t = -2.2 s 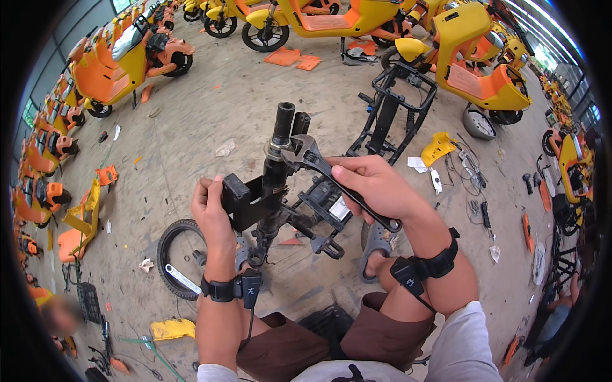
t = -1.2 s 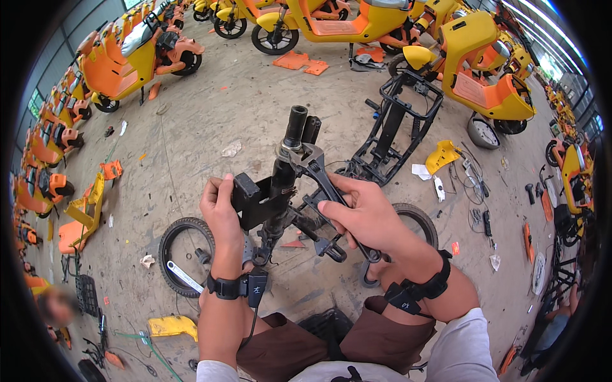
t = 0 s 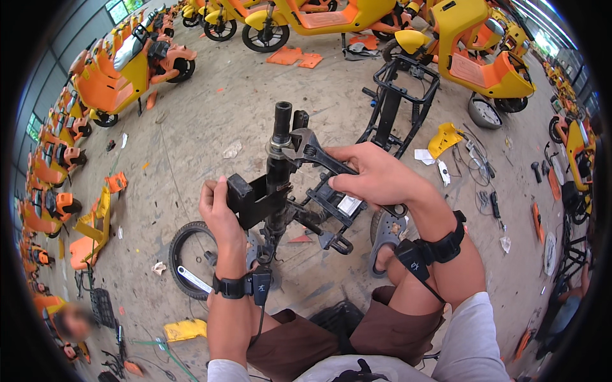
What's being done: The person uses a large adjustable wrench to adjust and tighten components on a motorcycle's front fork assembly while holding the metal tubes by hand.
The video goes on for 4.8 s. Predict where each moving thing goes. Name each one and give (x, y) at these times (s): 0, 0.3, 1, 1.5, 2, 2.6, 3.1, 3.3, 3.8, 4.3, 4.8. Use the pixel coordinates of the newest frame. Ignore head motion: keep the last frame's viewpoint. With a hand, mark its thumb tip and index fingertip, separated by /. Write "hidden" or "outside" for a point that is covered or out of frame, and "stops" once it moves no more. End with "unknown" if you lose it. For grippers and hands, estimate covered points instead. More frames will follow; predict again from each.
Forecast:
black adjustable wrench: (342, 172) (342, 170) (336, 186) (340, 178) (344, 175) (323, 202) (316, 203) (303, 206) (297, 209) (489, 263) (419, 342)
left hand: (222, 179)/(222, 194) (220, 178)/(222, 194) (221, 178)/(223, 193) (221, 178)/(224, 193) (220, 177)/(222, 193) (219, 176)/(223, 194) (220, 175)/(222, 194) (220, 175)/(222, 195) (219, 173)/(222, 192) (200, 174)/(204, 169) (190, 174)/(190, 171)
right hand: (342, 184)/(321, 165) (340, 182)/(320, 165) (324, 194)/(314, 181) (329, 188)/(318, 171) (337, 184)/(323, 177) (310, 203)/(304, 194) (298, 198)/(295, 195) (287, 203)/(287, 199) (278, 205)/(280, 191) (486, 255)/(489, 249) (416, 344)/(423, 341)

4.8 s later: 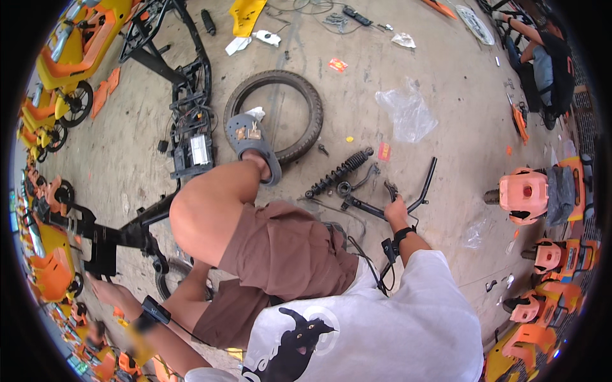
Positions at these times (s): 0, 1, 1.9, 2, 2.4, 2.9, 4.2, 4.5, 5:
large silver adjustable wrench: (155, 320) (155, 320) (165, 351) (158, 362) outside (133, 341) (118, 244) (121, 246) (110, 238)
left hand: (86, 273)/(89, 268) (258, 306)/(260, 307) (211, 320)/(218, 319) (206, 333)/(212, 332) outside (114, 329)/(122, 325) (214, 283)/(218, 279) (223, 301)/(199, 258) (87, 272)/(84, 267)
right hand: (392, 204)/(398, 194) (277, 155)/(271, 147) (302, 145)/(304, 135) (332, 130)/(336, 122) (180, 257)/(200, 269) (127, 322)/(108, 276) (101, 235)/(119, 239) (95, 238)/(114, 242) (86, 231)/(102, 237)

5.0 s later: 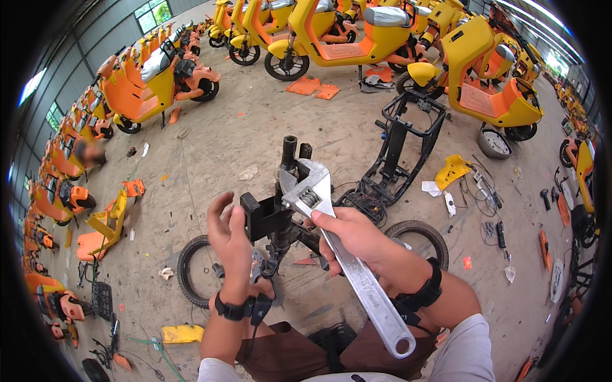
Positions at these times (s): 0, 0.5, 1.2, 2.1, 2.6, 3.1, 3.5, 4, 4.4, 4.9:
large silver adjustable wrench: (344, 253) (346, 253) (272, 271) (208, 234) (323, 274) (343, 265) (341, 258) (298, 270) (212, 230) (324, 272)
left hand: (234, 209)/(232, 199) (247, 205)/(245, 196) (245, 206)/(245, 197) (248, 219)/(245, 204) (258, 212)/(248, 195) (256, 214)/(247, 196) (258, 213)/(247, 196) (262, 217)/(246, 196) (253, 216)/(242, 202) (264, 217)/(248, 195)
right hand: (317, 214)/(311, 230) (320, 216)/(314, 234) (270, 221)/(263, 235) (224, 207)/(217, 213) (307, 242)/(296, 253) (320, 233)/(314, 246) (315, 221)/(311, 236) (282, 223)/(278, 233) (222, 208)/(220, 212) (307, 232)/(296, 245)

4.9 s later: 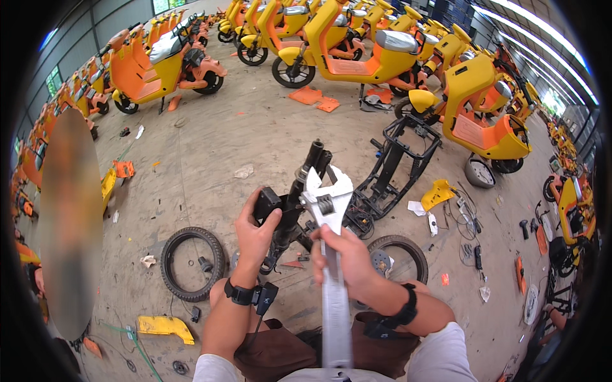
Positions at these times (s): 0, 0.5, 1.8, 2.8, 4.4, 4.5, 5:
large silver adjustable wrench: (333, 265) (350, 254) (262, 252) (353, 248) (351, 253) (352, 248) (284, 256)
left hand: (278, 210)/(264, 188) (277, 209)/(262, 188) (260, 216)/(256, 192) (278, 211)/(262, 188) stops
right hand: (327, 226)/(314, 238) (335, 220)/(327, 234) (281, 209)/(271, 216) (335, 220)/(330, 231) (334, 221)/(328, 235) (334, 220)/(328, 233) (288, 217)/(279, 228)

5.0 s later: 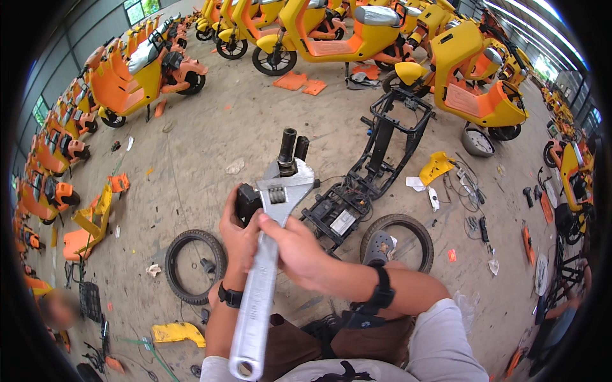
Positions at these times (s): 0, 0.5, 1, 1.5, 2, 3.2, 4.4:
large silver adjustable wrench: (266, 257) (244, 259) (331, 250) (338, 241) (253, 253) (326, 246) (344, 246)
left hand: (262, 211)/(241, 185) (248, 213)/(231, 187) (257, 211)/(238, 186) (257, 212)/(238, 187) (257, 213)/(238, 186) (258, 211)/(237, 186) (264, 210)/(244, 187)
right hand: (264, 215)/(258, 227) (247, 229)/(240, 231) (313, 221)/(309, 234) (314, 213)/(311, 226) (253, 215)/(250, 222) (307, 218)/(303, 229) (317, 236)/(328, 240)

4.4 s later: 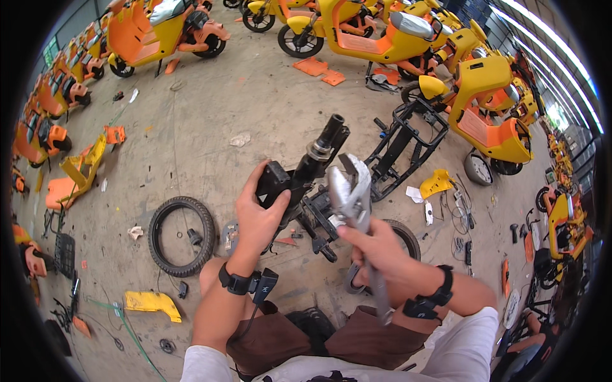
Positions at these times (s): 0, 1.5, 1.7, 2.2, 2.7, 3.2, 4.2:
large silver adjustable wrench: (365, 244) (358, 249) (346, 252) (285, 253) (223, 182) (228, 112) (219, 247)
left hand: (286, 193)/(269, 164) (281, 204)/(260, 168) (335, 294)/(338, 259) (306, 261)/(275, 221) (183, 165)/(179, 157) (187, 73)/(196, 72) (142, 253)/(160, 242)
right hand: (342, 230)/(347, 235) (328, 222)/(345, 199) (322, 218)/(336, 188) (323, 219)/(330, 180) (363, 226)/(326, 222) (383, 231)/(353, 242) (338, 221)/(293, 237)

